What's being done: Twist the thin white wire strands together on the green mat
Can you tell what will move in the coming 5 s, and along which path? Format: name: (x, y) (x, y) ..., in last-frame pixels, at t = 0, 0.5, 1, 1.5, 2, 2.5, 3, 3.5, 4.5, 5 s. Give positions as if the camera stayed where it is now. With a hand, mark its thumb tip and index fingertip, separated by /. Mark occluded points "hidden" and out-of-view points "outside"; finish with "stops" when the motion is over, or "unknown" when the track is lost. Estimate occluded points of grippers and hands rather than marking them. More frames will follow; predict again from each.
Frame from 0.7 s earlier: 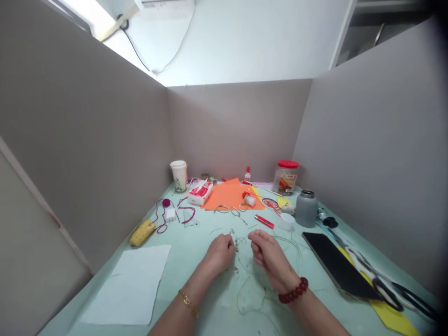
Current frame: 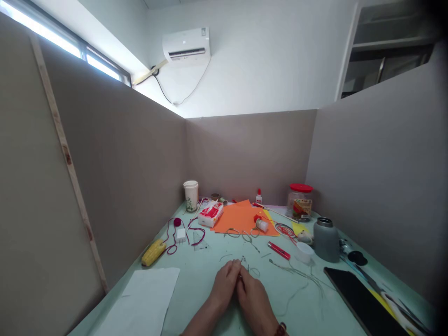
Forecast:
thin pale beaded wire strands: (242, 265) (242, 272) (249, 278) (247, 278) (246, 279) (244, 278) (243, 278) (248, 282) (249, 288) (251, 284)
left hand: (238, 260)/(238, 275) (237, 272)/(240, 279) (241, 280)/(243, 280) (244, 282)/(244, 277) (242, 279)/(242, 281) (236, 272)/(238, 279) (240, 272)/(240, 280) (241, 275)/(242, 282) (241, 280)/(243, 285) (242, 280)/(243, 286)
right hand: (240, 277)/(232, 266) (244, 286)/(238, 272) (256, 278)/(254, 284) (251, 281)/(248, 285) (251, 284)/(246, 289) (253, 280)/(247, 281) (249, 277)/(248, 283) (250, 268)/(251, 274) (309, 286)/(315, 291) (296, 290)/(292, 280)

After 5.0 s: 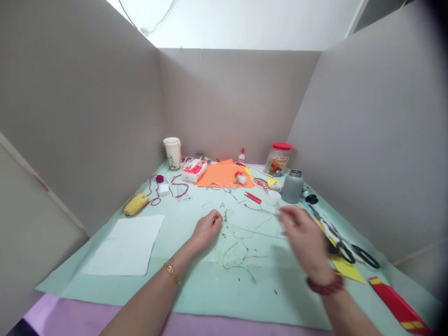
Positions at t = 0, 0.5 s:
right hand: (263, 221)/(262, 215) (227, 224)/(229, 229)

